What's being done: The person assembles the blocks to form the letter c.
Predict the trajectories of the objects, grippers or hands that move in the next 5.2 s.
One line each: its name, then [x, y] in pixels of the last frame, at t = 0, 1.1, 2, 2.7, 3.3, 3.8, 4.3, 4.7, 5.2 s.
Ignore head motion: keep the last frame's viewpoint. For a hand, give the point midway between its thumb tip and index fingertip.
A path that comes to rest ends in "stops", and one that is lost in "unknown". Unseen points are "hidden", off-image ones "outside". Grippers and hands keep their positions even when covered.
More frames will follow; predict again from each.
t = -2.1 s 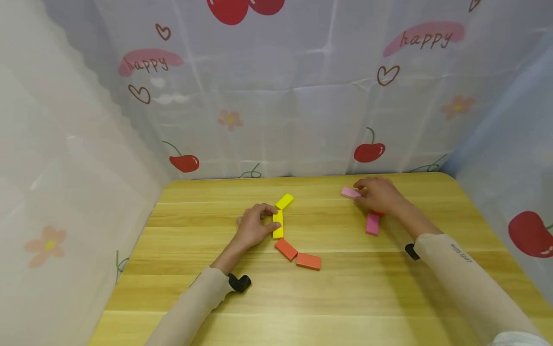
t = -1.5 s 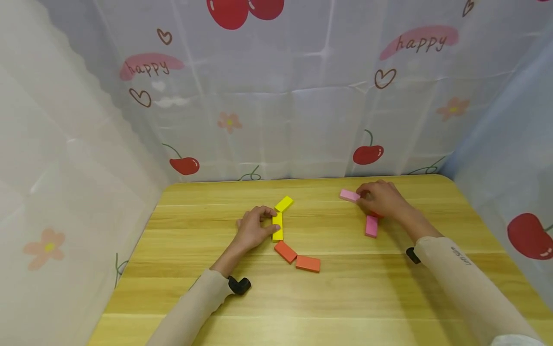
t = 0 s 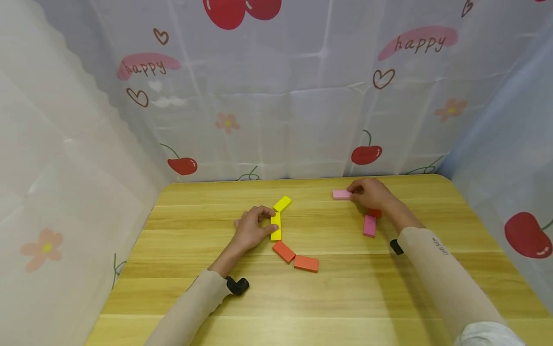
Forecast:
light pink block: [342, 194] [336, 192] [331, 192] [325, 191] [321, 192] [317, 192] [311, 193] [307, 194] [304, 194]
right hand: [352, 194] [346, 190] [340, 189] [334, 189] [330, 189] [325, 189] [320, 190] [316, 191] [313, 192]

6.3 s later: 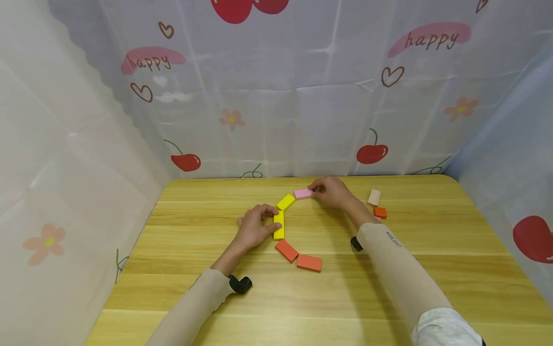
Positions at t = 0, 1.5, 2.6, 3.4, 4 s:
right hand: [313, 191] [313, 192] [380, 192] [380, 196] [377, 196]

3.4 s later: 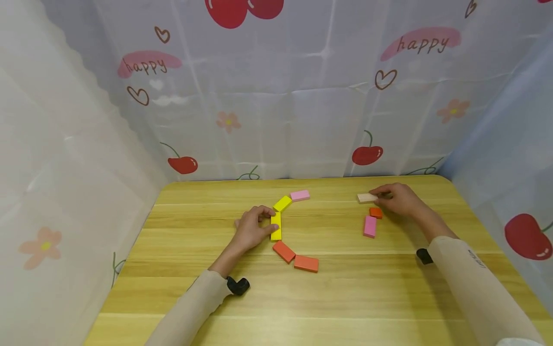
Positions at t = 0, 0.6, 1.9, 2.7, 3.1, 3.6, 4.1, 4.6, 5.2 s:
cream wooden block: [367, 198] [366, 197] [350, 194] [341, 194] [336, 194] [332, 193] [329, 193] [325, 193] [323, 193]
right hand: [375, 196] [373, 196] [358, 195] [348, 195] [343, 195] [339, 195] [337, 195] [333, 194] [331, 194]

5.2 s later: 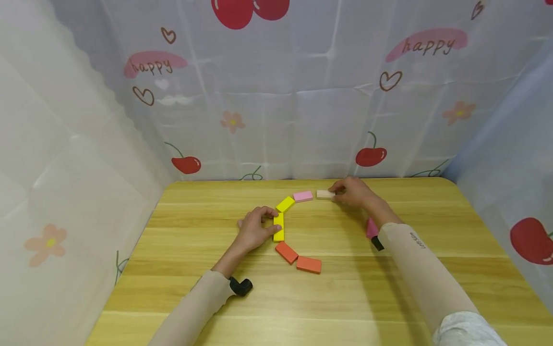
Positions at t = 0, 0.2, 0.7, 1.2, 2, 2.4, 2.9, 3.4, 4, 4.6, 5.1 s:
right hand: [334, 195] [333, 196] [331, 195] [330, 195] [329, 195] [331, 195] [355, 203] [374, 220] [374, 228] [375, 232] [373, 238]

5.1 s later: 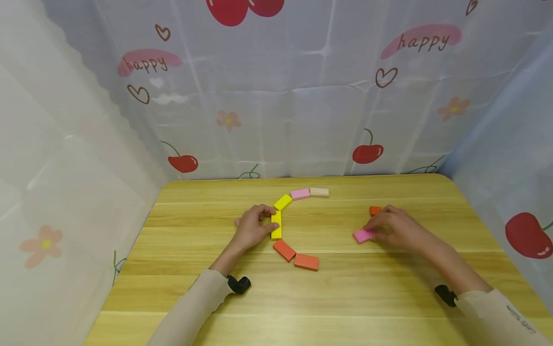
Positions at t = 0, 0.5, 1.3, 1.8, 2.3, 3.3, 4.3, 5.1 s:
bright pink block: [365, 235] [361, 240] [353, 249] [349, 252] [344, 256] [336, 262] stops
right hand: [370, 235] [367, 241] [359, 251] [355, 254] [350, 258] [342, 264] [338, 264] [336, 262]

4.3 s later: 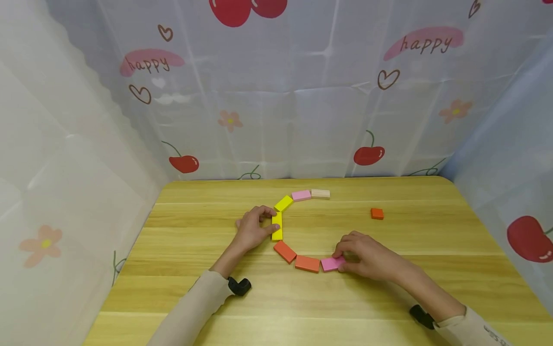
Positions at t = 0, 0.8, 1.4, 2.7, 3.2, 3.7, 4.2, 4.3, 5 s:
small orange block: [377, 213] [377, 213] [377, 213] [377, 214] [377, 218] [374, 224] [372, 229] [371, 229] [368, 237]
right hand: [339, 265] [337, 263] [366, 230] [378, 215] [380, 218] [377, 224] [376, 229] [375, 230] [370, 238]

